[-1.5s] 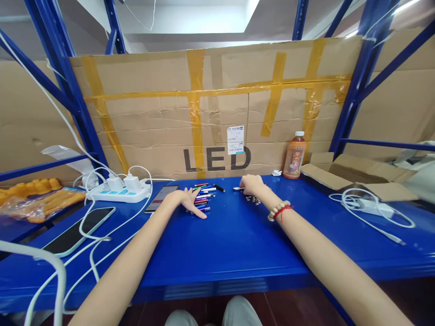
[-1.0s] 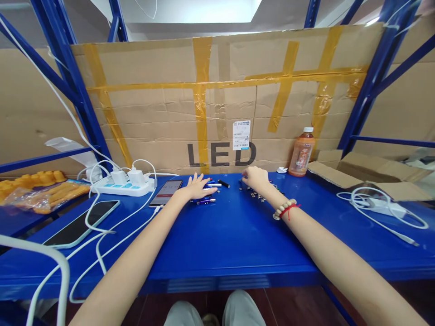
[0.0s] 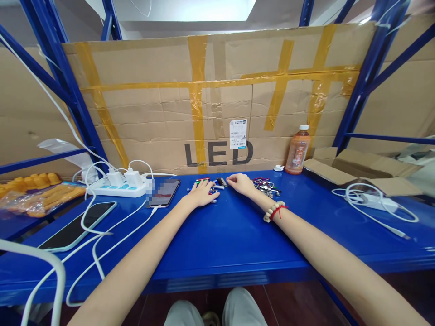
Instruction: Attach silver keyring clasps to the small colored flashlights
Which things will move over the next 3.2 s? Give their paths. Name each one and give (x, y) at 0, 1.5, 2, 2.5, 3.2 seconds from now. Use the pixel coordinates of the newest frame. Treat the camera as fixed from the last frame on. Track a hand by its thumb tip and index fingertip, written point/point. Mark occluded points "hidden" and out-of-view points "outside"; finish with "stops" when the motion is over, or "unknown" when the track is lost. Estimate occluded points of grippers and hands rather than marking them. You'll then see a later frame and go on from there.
small black flashlight: (223, 182) (225, 184) (225, 184) (223, 181) (202, 178)
left hand: (220, 193)/(215, 185) (218, 192)/(210, 183) (219, 193)/(215, 183) (218, 192)/(208, 183) (234, 203)/(215, 189)
right hand: (229, 181)/(226, 181) (226, 186)/(219, 182) (226, 186)/(220, 182) (228, 182)/(224, 179) (209, 177)/(203, 177)

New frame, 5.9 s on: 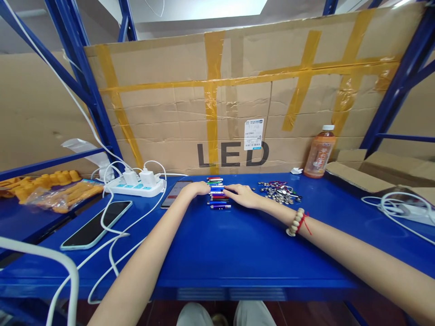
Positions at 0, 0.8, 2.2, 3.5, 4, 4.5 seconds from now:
right hand: (223, 190)/(222, 188) (224, 200)/(222, 199) (223, 207)/(224, 197) (223, 208)/(225, 197) (222, 208)/(224, 197) (226, 200)/(229, 189)

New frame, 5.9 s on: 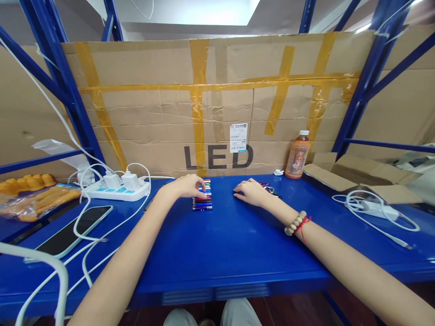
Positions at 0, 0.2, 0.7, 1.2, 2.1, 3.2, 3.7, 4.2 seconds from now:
small blue flashlight: (203, 209) (203, 209) (203, 207) (218, 205) (231, 194) (225, 188) stops
left hand: (209, 198)/(204, 192) (206, 209)/(206, 200) (206, 208)/(205, 203) (220, 207)/(217, 206) (239, 192)/(235, 191) (228, 187)/(230, 186) (226, 188)/(226, 186) (229, 189)/(226, 187)
right hand: (236, 195)/(235, 194) (246, 192)/(245, 192) (245, 192)/(243, 189) (245, 193)/(245, 193) (237, 196)/(237, 194) (230, 189)/(229, 186) (244, 179)/(243, 179) (245, 192)/(243, 191)

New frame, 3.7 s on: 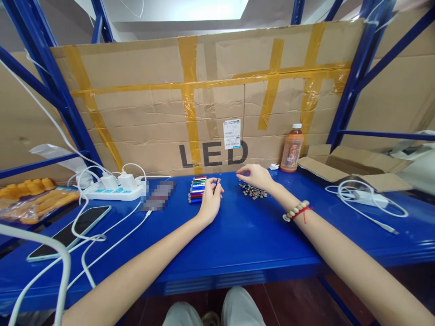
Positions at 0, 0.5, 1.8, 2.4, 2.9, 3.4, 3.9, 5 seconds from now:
left hand: (220, 183)/(219, 182) (222, 185)/(220, 182) (220, 189)/(224, 188) (220, 190)/(224, 187) (221, 185)/(224, 189) (221, 187)/(225, 190) (222, 186)/(225, 190) (222, 183)/(224, 186)
right hand: (238, 175)/(237, 174) (240, 187)/(238, 186) (220, 183)/(218, 181) (243, 187)/(243, 187) (228, 179)/(227, 179) (221, 187)/(219, 185) (233, 168)/(230, 168) (252, 186)/(252, 184)

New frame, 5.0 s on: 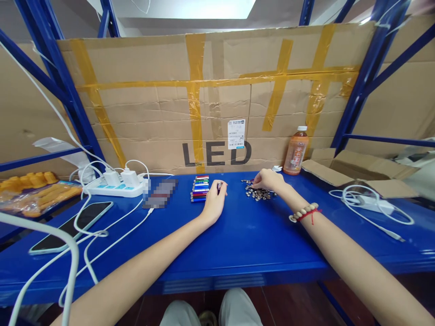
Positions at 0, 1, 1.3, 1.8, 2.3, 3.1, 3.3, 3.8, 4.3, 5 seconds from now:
small blue flashlight: (220, 188) (226, 191) (227, 191) (243, 196) (239, 189) (232, 185) (230, 186) stops
left hand: (226, 183)/(227, 186) (226, 175)/(232, 191) (226, 176)/(226, 198) (244, 193)/(243, 202) (241, 189)/(244, 190) (236, 185)/(238, 186) (234, 183)/(235, 185) (229, 181)/(232, 184) stops
right hand: (255, 187)/(255, 185) (246, 208)/(243, 205) (251, 234)/(241, 227) (244, 180)/(239, 185) (243, 185)/(241, 190) (239, 200)/(240, 201) (238, 204)/(239, 205) (240, 205)/(239, 204) (240, 200)/(237, 199) (239, 198)/(237, 197)

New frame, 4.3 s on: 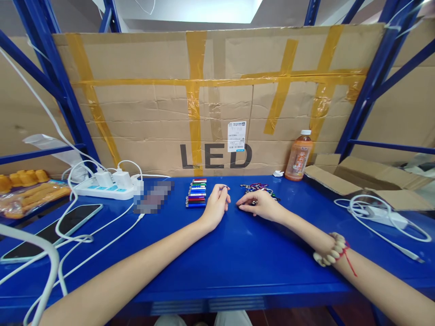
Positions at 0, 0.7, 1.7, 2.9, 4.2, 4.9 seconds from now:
small blue flashlight: (225, 189) (225, 189) (228, 190) (236, 195) (234, 197) (237, 202)
left hand: (227, 187)/(230, 189) (228, 187)/(230, 190) (231, 189)/(234, 191) (239, 196)/(243, 196) (237, 197)/(243, 199) (239, 204)/(237, 206)
right hand: (238, 208)/(235, 206) (237, 205)/(235, 204) (241, 193)/(240, 193) (244, 186)/(243, 183) (242, 199)/(239, 195) (242, 204)/(245, 206)

